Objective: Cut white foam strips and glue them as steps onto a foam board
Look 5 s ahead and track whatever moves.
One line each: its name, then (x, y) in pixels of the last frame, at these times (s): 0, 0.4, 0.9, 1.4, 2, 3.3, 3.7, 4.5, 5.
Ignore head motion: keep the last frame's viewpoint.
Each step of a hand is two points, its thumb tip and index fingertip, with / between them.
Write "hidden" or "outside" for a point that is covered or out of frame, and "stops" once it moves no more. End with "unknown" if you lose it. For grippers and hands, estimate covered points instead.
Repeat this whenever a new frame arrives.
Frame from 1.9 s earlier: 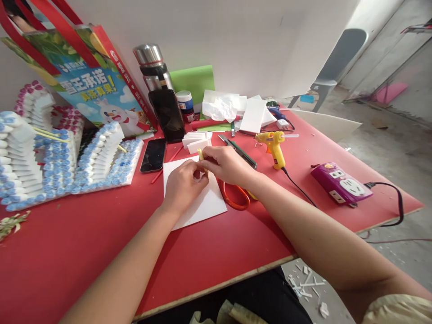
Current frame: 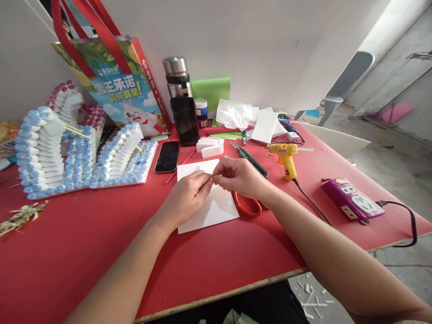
red and yellow handled scissors: (246, 198) (246, 198) (248, 189) (262, 197) (251, 199) (252, 195) (256, 198) (240, 192) (246, 200)
long pale yellow strip: (212, 178) (212, 177) (206, 172) (209, 170) (217, 174) (216, 212) (214, 218) (205, 173) (206, 173)
short pale yellow piece: hidden hidden hidden hidden hidden hidden hidden (228, 194) (221, 180)
left hand: (213, 180)/(212, 191) (210, 180)/(211, 188) (207, 176)/(209, 187) (210, 174)/(212, 189) (215, 180)/(221, 191) (222, 194)/(227, 200) (223, 194)/(229, 203) (209, 173)/(211, 181) (209, 173)/(214, 174)
right hand: (214, 182)/(216, 181) (229, 180)/(236, 180) (259, 200)/(259, 193) (252, 217)/(267, 203) (240, 223)/(263, 208) (242, 209)/(268, 206) (250, 208)/(276, 210) (241, 190)/(244, 194) (224, 185)/(226, 185)

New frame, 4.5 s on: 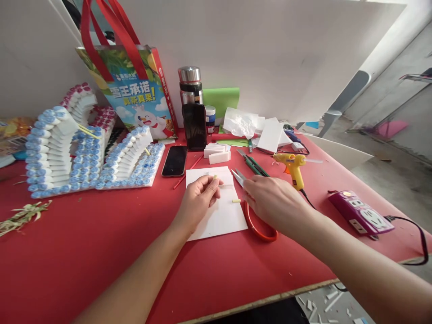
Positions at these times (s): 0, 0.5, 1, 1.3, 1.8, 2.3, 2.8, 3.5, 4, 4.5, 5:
red and yellow handled scissors: (251, 200) (258, 208) (258, 208) (258, 208) (258, 208) (258, 208) (258, 208) (256, 198) (271, 201) (266, 210) (261, 209)
long pale yellow strip: (216, 179) (217, 178) (223, 181) (222, 181) (224, 185) (223, 185) (221, 181) (211, 183) (214, 181) (226, 181) (233, 187)
short pale yellow piece: (236, 201) (231, 187) (227, 181) (226, 179) (228, 184) (229, 184) (229, 183) (228, 202) stops
left hand: (221, 179)/(222, 187) (220, 179)/(225, 180) (227, 182)/(229, 191) (225, 183)/(226, 194) (228, 186)/(227, 199) (226, 186)/(226, 195) (220, 186)/(218, 198) (216, 179)/(218, 191) (218, 179)/(219, 193) (227, 185)/(228, 201) (232, 192)/(234, 208)
right hand: (250, 197)/(253, 202) (234, 192)/(236, 191) (226, 185)/(231, 183) (225, 181)/(231, 182) (226, 181)/(229, 185) (228, 178)/(231, 185) (229, 179)/(231, 184) (267, 215)/(265, 206) (269, 209)/(264, 200) (258, 240)/(255, 204) (251, 241)/(250, 203)

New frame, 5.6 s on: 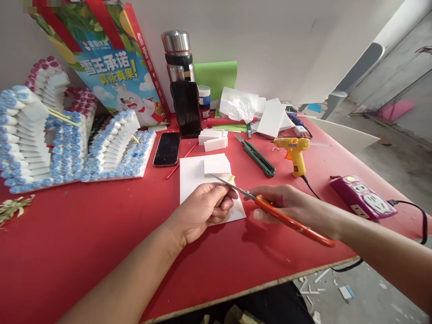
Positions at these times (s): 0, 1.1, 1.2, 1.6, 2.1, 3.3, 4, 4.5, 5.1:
red and yellow handled scissors: (267, 205) (275, 192) (275, 189) (257, 184) (260, 197) stops
long pale yellow strip: (229, 182) (206, 191) (188, 173) (152, 162) (161, 169) stops
short pale yellow piece: (224, 191) (224, 191) (224, 191) (224, 191) (224, 191) hidden (228, 175) (226, 173) (226, 172)
short pale yellow piece: hidden hidden (206, 183) (206, 183) (206, 183) hidden (216, 177) (212, 174) (211, 174)
left hand: (229, 189)/(236, 199) (218, 174)/(223, 181) (200, 160)/(202, 162) (161, 154)/(157, 160) (162, 159)/(154, 154) (211, 179)/(210, 179) (217, 181)/(217, 180) (210, 178)/(211, 177) (206, 179)/(210, 178)
right hand: (250, 218)/(255, 216) (263, 202)/(266, 201) (259, 193)/(269, 194) (254, 184)/(264, 183) (226, 170)/(225, 173) (235, 174)/(235, 176) (235, 175)/(230, 174) (233, 172)/(231, 173) (230, 173)/(230, 171)

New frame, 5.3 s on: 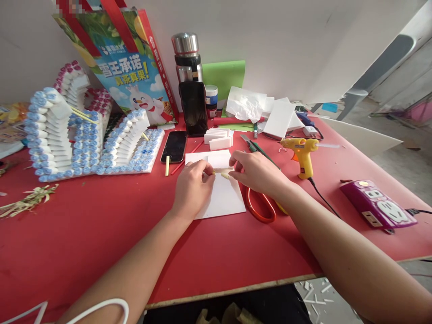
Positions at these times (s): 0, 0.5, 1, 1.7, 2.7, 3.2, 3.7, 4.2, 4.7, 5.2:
red and yellow handled scissors: (261, 195) (261, 195) (261, 195) (261, 195) (260, 182) (237, 156) (249, 157) (232, 174) stops
short pale yellow piece: (225, 176) (224, 175) (223, 176) (214, 191) stops
short pale yellow piece: (214, 172) (214, 171) (214, 172) (212, 172) (216, 165) (208, 161) (212, 161) (208, 158) hidden hidden
left hand: (209, 176)/(212, 176) (209, 176)/(211, 176) (210, 175)/(210, 176) (210, 175)/(211, 176) (217, 169)/(218, 162) (210, 163)/(208, 155) (210, 163)/(207, 157) (208, 161)/(204, 155) (212, 163)/(208, 158) (213, 163)/(209, 159)
right hand: (234, 172)/(232, 168) (229, 175)/(226, 174) (228, 177)/(228, 179) (234, 170)/(232, 174) (268, 192)/(269, 184) (229, 174)/(233, 149) (236, 180)/(236, 155) (222, 202)/(228, 165) (222, 205)/(226, 167) (223, 205)/(226, 168)

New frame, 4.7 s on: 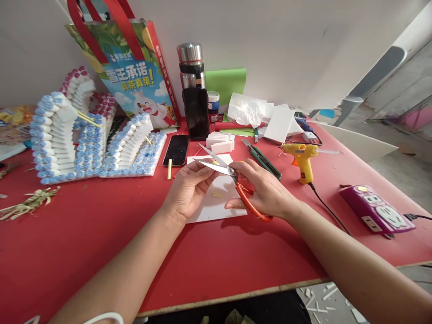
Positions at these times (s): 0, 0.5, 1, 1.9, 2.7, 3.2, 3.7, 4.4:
red and yellow handled scissors: (238, 180) (238, 181) (240, 182) (242, 181) (253, 169) (252, 167) (261, 171) (264, 187)
short pale yellow piece: hidden hidden hidden (217, 167) (235, 180) (234, 180) (229, 173) hidden
left hand: (216, 168)/(212, 163) (217, 167)/(213, 163) (219, 167)/(213, 163) (216, 165)/(212, 164) (237, 181)/(234, 180) (239, 183)/(239, 179) (231, 175)/(229, 172) (231, 181)/(234, 180)
right hand: (225, 209)/(229, 171) (226, 209)/(229, 172) (226, 210)/(230, 175) (228, 191)/(234, 176) (238, 184)/(236, 162) (239, 179)/(234, 165) (252, 177)/(253, 172) (257, 191)/(263, 189)

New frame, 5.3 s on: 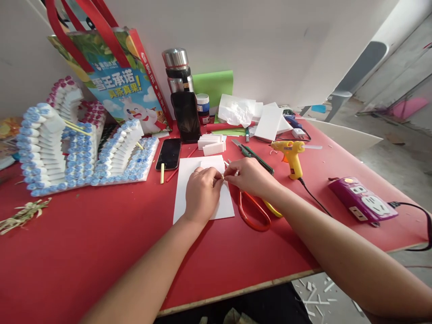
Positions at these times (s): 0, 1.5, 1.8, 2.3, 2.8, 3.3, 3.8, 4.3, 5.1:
small white foam strip: (213, 149) (213, 149) (213, 149) (213, 150) (216, 152) (227, 150) stops
right hand: (230, 177)/(227, 180) (227, 178)/(226, 181) (232, 155)/(225, 155) (228, 150)/(222, 151) (229, 153)/(225, 154) (237, 151)/(231, 150) (235, 161)/(230, 162) (229, 174)/(227, 175) (228, 175)/(222, 176)

